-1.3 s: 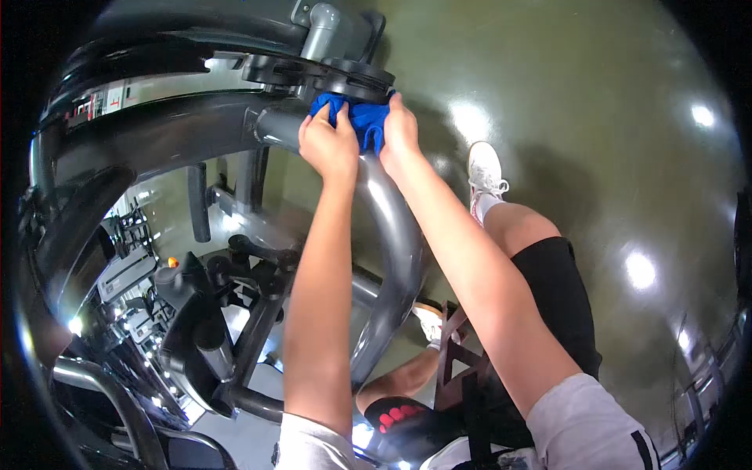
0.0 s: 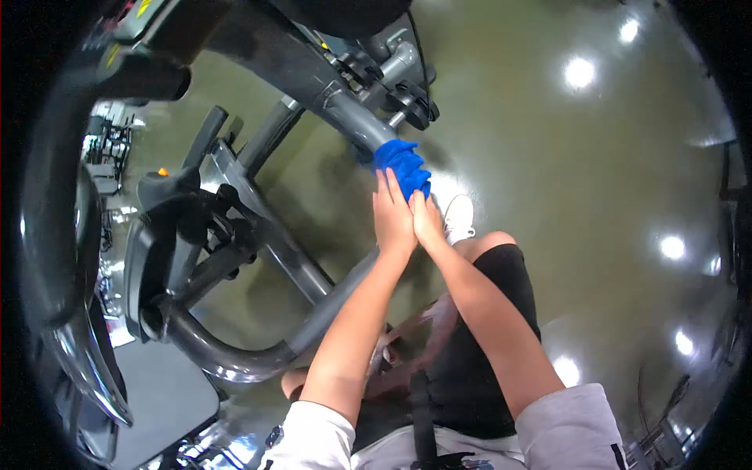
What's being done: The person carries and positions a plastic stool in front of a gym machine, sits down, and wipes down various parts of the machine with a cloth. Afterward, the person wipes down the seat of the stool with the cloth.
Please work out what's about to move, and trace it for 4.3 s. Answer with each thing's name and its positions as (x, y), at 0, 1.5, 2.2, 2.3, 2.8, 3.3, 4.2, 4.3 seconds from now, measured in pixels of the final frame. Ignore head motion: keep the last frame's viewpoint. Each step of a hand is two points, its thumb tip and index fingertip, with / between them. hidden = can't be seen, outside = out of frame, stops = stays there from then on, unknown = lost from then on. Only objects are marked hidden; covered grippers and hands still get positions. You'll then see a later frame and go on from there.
blue cloth: (403, 167) (345, 304) (329, 331) (332, 326) (321, 323) (318, 327) (197, 362) (197, 351)
left hand: (413, 196)/(386, 169) outside (303, 383)/(296, 377) (320, 363)/(305, 353) (310, 322)/(293, 318) (307, 335)/(298, 331) (192, 371)/(183, 366) (199, 351)/(189, 349)
right hand: (417, 190)/(417, 191) (391, 309)/(397, 291) (388, 310)/(396, 283) (389, 319)/(381, 284) (364, 338)/(361, 330) (367, 330)/(365, 323) (218, 361)/(205, 345) (213, 363)/(201, 342)

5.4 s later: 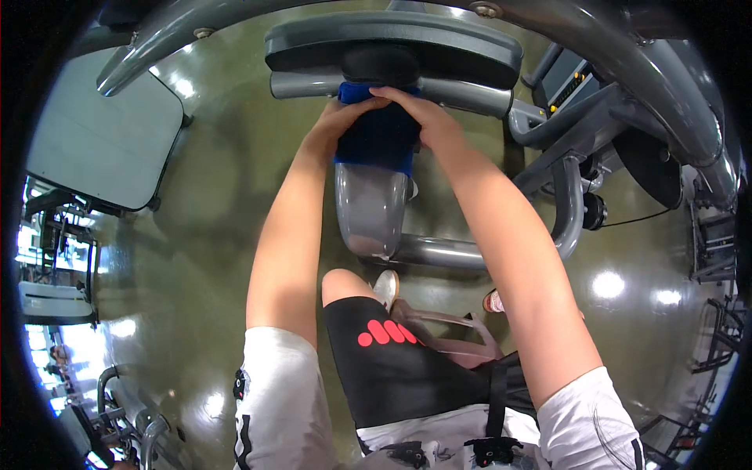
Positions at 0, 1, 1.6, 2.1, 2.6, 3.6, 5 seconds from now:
blue cloth: (378, 132) (379, 139) (376, 140) (373, 148) (374, 158) (364, 217) (372, 229)
left hand: (385, 102)/(375, 100) (383, 107)/(366, 116) (381, 112)/(361, 123) (378, 124)/(359, 132) (376, 150)/(351, 151) (375, 220)/(336, 207) (374, 240)/(349, 211)
right hand: (373, 99)/(383, 101) (376, 96)/(373, 99) (376, 103)/(386, 114) (377, 115)/(386, 121) (379, 139)/(391, 140) (372, 217)/(389, 192) (366, 235)/(387, 202)

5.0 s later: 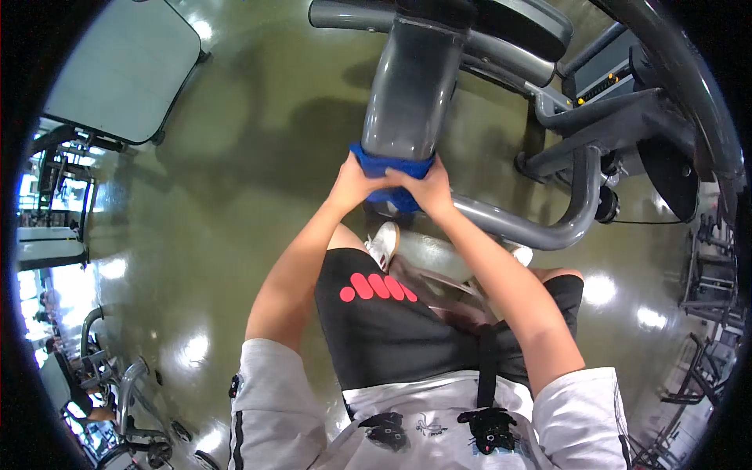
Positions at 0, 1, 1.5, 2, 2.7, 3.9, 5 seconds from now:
blue cloth: (394, 169) (398, 151) (404, 130) (427, 76) (416, 82) (393, 168) (395, 174)
left hand: (394, 180)/(371, 148) (390, 160)/(367, 153) (400, 100)/(369, 111) (426, 46)/(380, 47) (421, 51)/(399, 60) (390, 174)/(378, 156) (401, 164)/(386, 159)
right hand: (388, 173)/(413, 145) (386, 151)/(425, 129) (399, 91)/(419, 99) (414, 29)/(422, 43) (421, 46)/(445, 48) (388, 179)/(409, 155) (407, 187)/(419, 186)

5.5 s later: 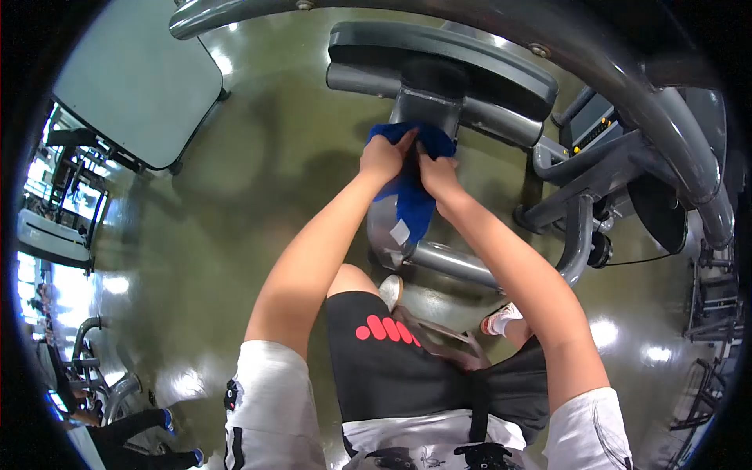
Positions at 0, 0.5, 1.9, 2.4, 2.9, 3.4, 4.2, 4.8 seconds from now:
blue cloth: (411, 170) (428, 139) (543, 207) (625, 46) outside outside outside (539, 165)
left hand: (417, 136)/(390, 152) (419, 103)/(399, 128) (494, 216)/(481, 190) (533, 69)/(537, 3) (403, 113)/(403, 73) (434, 106)/(441, 67) outside (522, 193)/(497, 159)
right hand: (413, 143)/(432, 157) (420, 111)/(446, 116) (591, 219)/(589, 185) (578, 86)/(583, 22) (348, 10)/outside (448, 16)/outside (480, 19)/outside (610, 106)/(612, 94)

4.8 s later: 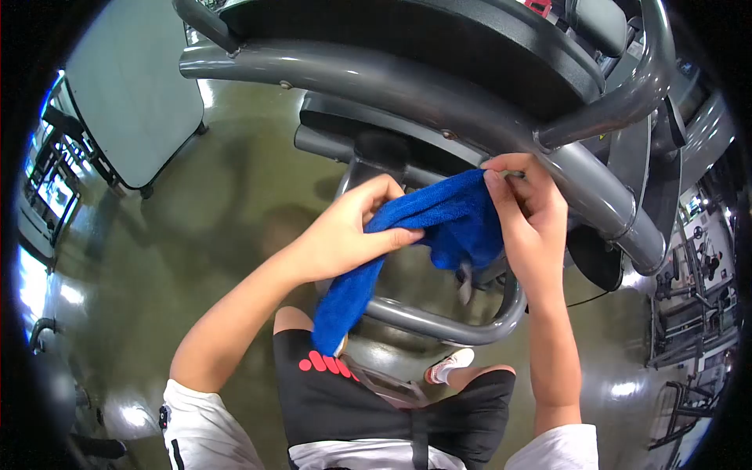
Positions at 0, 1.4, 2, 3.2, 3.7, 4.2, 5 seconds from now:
blue cloth: (429, 221) (502, 246) (442, 136) (387, 129) (358, 179) (347, 175) (350, 164)
left hand: (416, 242)/(402, 218) (420, 239)/(415, 222) (407, 144)/(407, 73) (273, 83)/(274, 84) (286, 95)/(280, 89) (282, 85)/(278, 89) (282, 81)/(279, 82)
right hand: (488, 173)/(491, 163) (582, 262)/(613, 247) (461, 178)/(466, 147) (403, 183)/(402, 163) (377, 239)/(366, 213) (373, 242)/(362, 214) (385, 250)/(378, 217)

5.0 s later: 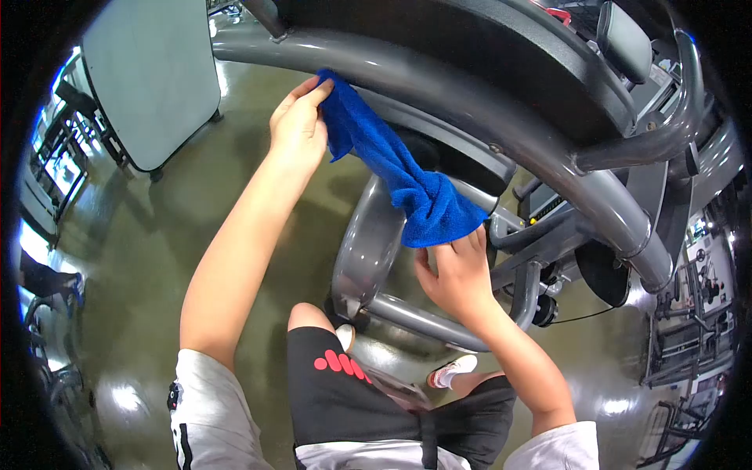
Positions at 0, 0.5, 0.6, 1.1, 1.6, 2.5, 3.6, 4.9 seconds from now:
blue cloth: (397, 167) (416, 160) (446, 175) (516, 212) (506, 251) (516, 249) (571, 177) hidden
left hand: (330, 74)/(325, 74) (348, 79)/(348, 79) (396, 97)/(387, 87) (489, 151)/(476, 142) (497, 161)/(483, 156) (492, 151)/(480, 142) (535, 177)/(570, 139) unknown
right hand: (423, 255)/(422, 222) (439, 249)/(447, 213) (455, 254)/(465, 224) (499, 267)/(526, 241) (491, 292)/(488, 272) (507, 311)/(506, 291) (580, 194)/(607, 174) unknown

